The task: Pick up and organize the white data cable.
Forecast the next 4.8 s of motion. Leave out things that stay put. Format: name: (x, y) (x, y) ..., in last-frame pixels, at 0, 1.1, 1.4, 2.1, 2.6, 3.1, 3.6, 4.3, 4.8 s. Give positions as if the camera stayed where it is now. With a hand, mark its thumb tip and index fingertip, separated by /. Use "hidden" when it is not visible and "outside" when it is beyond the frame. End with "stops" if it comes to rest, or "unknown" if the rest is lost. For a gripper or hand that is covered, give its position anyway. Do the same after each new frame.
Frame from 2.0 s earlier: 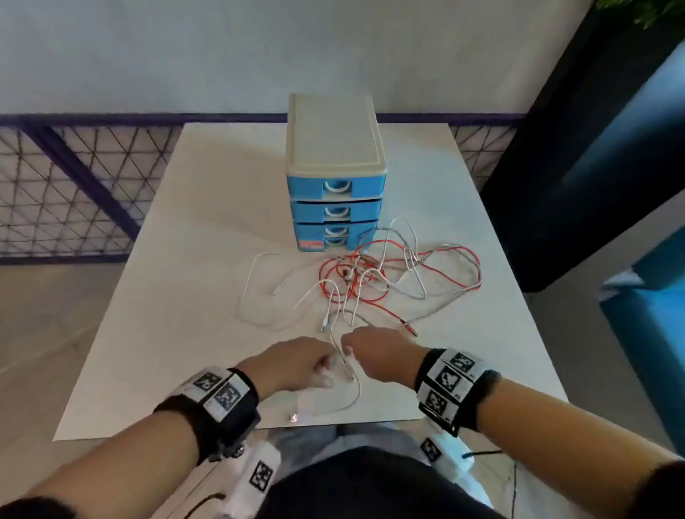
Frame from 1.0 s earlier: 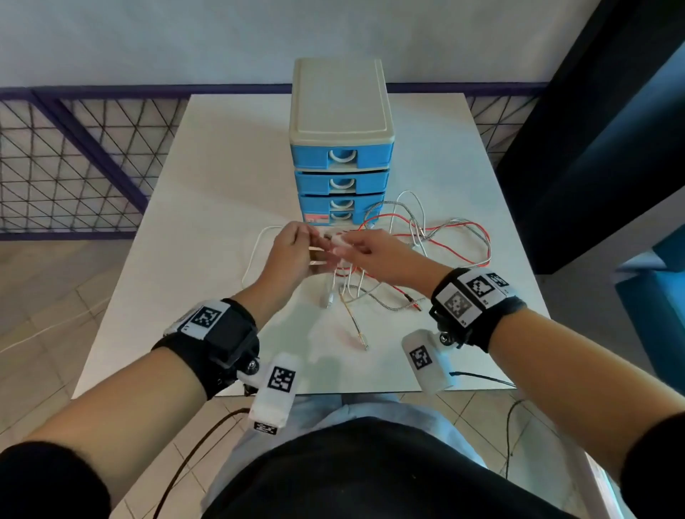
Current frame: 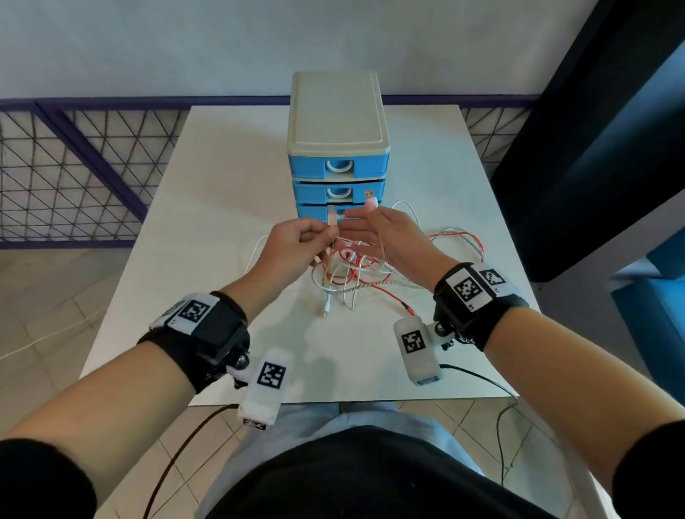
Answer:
bunch of white and red data cables: (349, 265) (363, 265) (364, 266) (357, 263) (347, 256) (350, 246) (348, 254) (325, 267) (276, 261)
left hand: (334, 229)/(336, 234) (325, 288)/(337, 292) (320, 302)/(333, 300) (343, 184)/(339, 196) (308, 145)/(317, 156) (357, 204)/(353, 198) (357, 194)/(359, 193) (289, 257)/(273, 271) (254, 258)/(240, 251)
right hand: (367, 199)/(344, 216) (380, 197)/(369, 207) (385, 203)/(378, 215) (360, 188)/(345, 203) (325, 157)/(325, 187) (356, 123)/(348, 139) (383, 105)/(375, 117) (411, 92)/(400, 107) (414, 81)/(399, 110)

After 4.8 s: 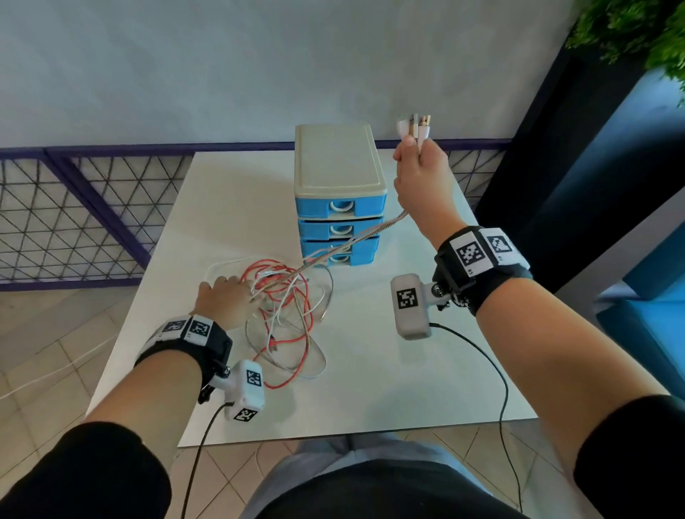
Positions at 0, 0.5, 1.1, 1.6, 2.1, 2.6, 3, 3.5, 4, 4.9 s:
bunch of white and red data cables: (287, 294) (299, 305) (299, 294) (297, 284) (283, 283) (287, 292) (319, 303) (280, 276) (293, 313) (302, 310)
left hand: (262, 293)/(247, 286) (361, 223)/(363, 246) (369, 207)/(369, 239) (351, 210)/(346, 243) (282, 281)/(278, 283) (301, 252)/(298, 277) (325, 294)/(350, 286) (347, 286)/(344, 286) (303, 288)/(314, 287) (297, 299)/(304, 306)
right hand: (410, 137)/(398, 160) (361, 150)/(352, 171) (362, 146)/(352, 166) (350, 154)/(339, 165) (384, 150)/(378, 156) (364, 178)/(363, 186) (362, 208)/(358, 217) (369, 222)/(356, 227) (364, 228)/(353, 238) (355, 234)/(350, 245)

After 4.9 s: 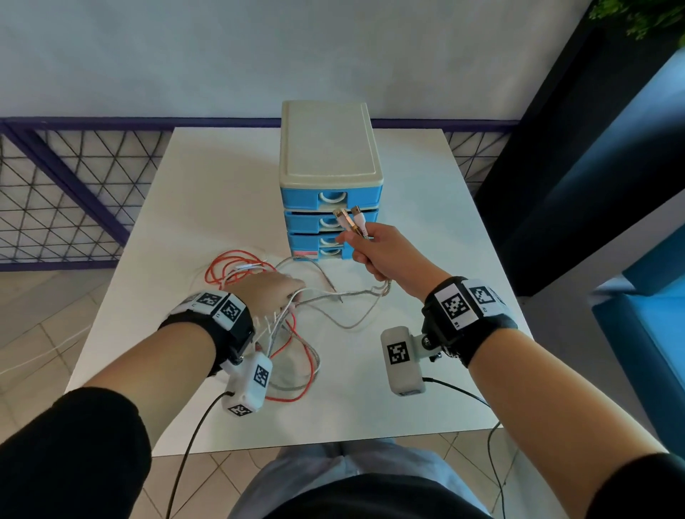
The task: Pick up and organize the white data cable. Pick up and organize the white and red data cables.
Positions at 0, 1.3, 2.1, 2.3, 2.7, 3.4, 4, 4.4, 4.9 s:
bunch of white and red data cables: (287, 312) (300, 304) (322, 304) (323, 303) (321, 279) (308, 281) (306, 281) (315, 293) (322, 310)
left hand: (283, 297)/(291, 305) (334, 279)/(311, 283) (338, 268)/(340, 268) (328, 289)/(315, 286) (307, 275)/(303, 274) (276, 248)/(285, 242) (296, 189)/(305, 212) (334, 224)/(353, 212) (341, 289)/(354, 292)
right hand: (346, 231)/(341, 242) (416, 171)/(416, 191) (334, 279)/(335, 266) (349, 260)/(356, 262) (378, 226)/(392, 235) (397, 223)/(406, 234) (390, 233)/(393, 227) (362, 182)/(345, 207) (357, 193)/(345, 212)

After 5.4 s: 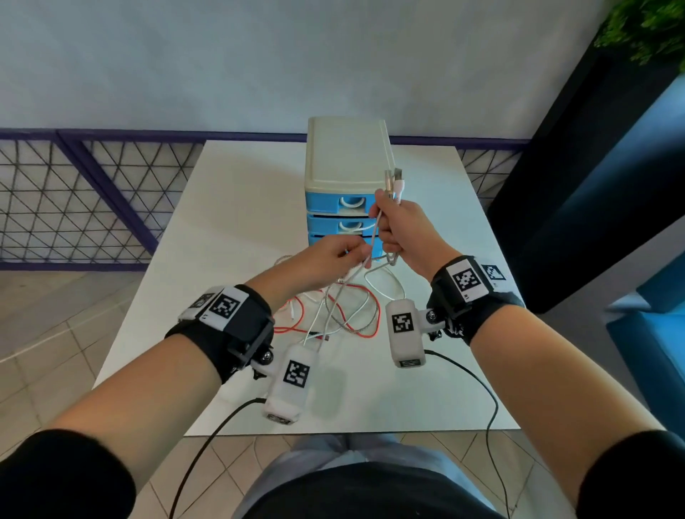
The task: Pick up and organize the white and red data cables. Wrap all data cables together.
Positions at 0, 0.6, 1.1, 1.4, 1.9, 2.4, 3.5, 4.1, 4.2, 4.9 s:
bunch of white and red data cables: (340, 294) (336, 296) (330, 282) (350, 282) (345, 283) (347, 277) (340, 301) (344, 296) (344, 289) (367, 266)
left hand: (370, 246)/(365, 262) (378, 258)/(377, 257) (314, 275)/(305, 276) (318, 288)/(305, 266) (301, 331)/(294, 330) (342, 220)/(343, 224) (358, 248)/(341, 282) (384, 243)/(364, 278) (370, 251)/(355, 284) (353, 250)/(342, 252)
right hand: (378, 191)/(374, 214) (395, 146)/(398, 179) (436, 123)/(435, 158) (403, 181)/(407, 196) (391, 194)/(398, 210) (370, 192)/(347, 206) (435, 158)/(422, 171) (422, 153)/(415, 167) (433, 153)/(427, 166) (372, 202)/(364, 222)

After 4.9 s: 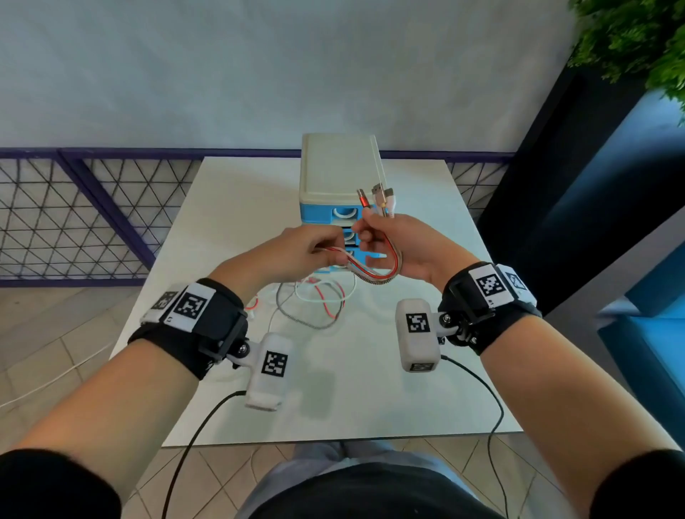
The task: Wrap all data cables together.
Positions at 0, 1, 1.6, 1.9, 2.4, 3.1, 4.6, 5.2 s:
bunch of white and red data cables: (359, 273) (360, 296) (335, 256) (337, 258) (340, 246) (373, 271) (352, 264) (337, 269)
left hand: (345, 257)/(335, 259) (354, 286)/(343, 234) (330, 236)/(319, 275) (324, 244)/(311, 272) (333, 250)/(327, 265) (366, 265)/(366, 253) (317, 282)/(321, 255) (294, 251)/(308, 248)
right hand: (362, 212)/(356, 231) (333, 257)/(321, 287) (363, 241)/(369, 262) (357, 251)/(363, 272) (361, 240)/(363, 253) (343, 230)/(346, 250) (397, 155)/(397, 190) (403, 160)/(401, 193)

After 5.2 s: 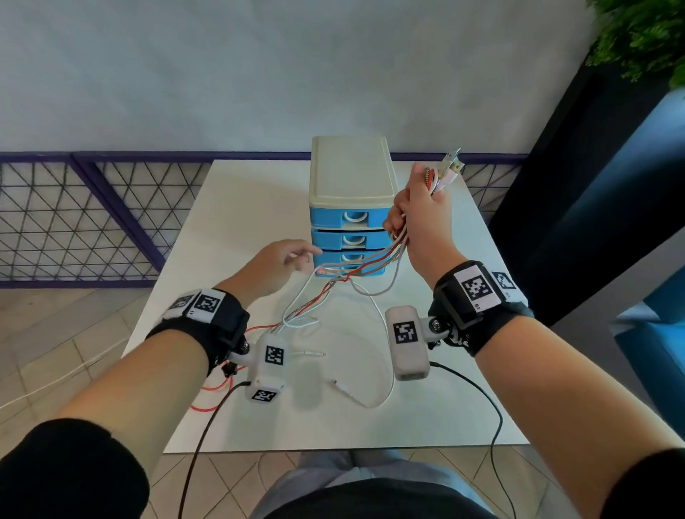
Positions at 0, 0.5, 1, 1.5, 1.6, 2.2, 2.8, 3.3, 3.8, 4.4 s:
bunch of white and red data cables: (348, 275) (362, 280) (368, 284) (358, 280) (359, 279) (375, 289) (401, 250) (400, 261) (387, 276) (403, 269)
left hand: (304, 255)/(317, 253) (333, 278)/(331, 298) (280, 270)/(284, 268) (287, 279)/(269, 298) (292, 277)/(262, 291) (275, 310)/(256, 308) (415, 259)/(399, 297) (405, 261)/(395, 296) (382, 291)/(373, 311) (401, 278)/(399, 303)
right hand: (417, 163)/(415, 197) (416, 163)/(416, 195) (442, 166)/(441, 194) (456, 165)/(450, 192) (458, 164)/(453, 192) (451, 167)/(445, 194) (405, 175)/(392, 194) (421, 178)/(419, 204) (442, 181)/(438, 204) (451, 195)/(443, 210)

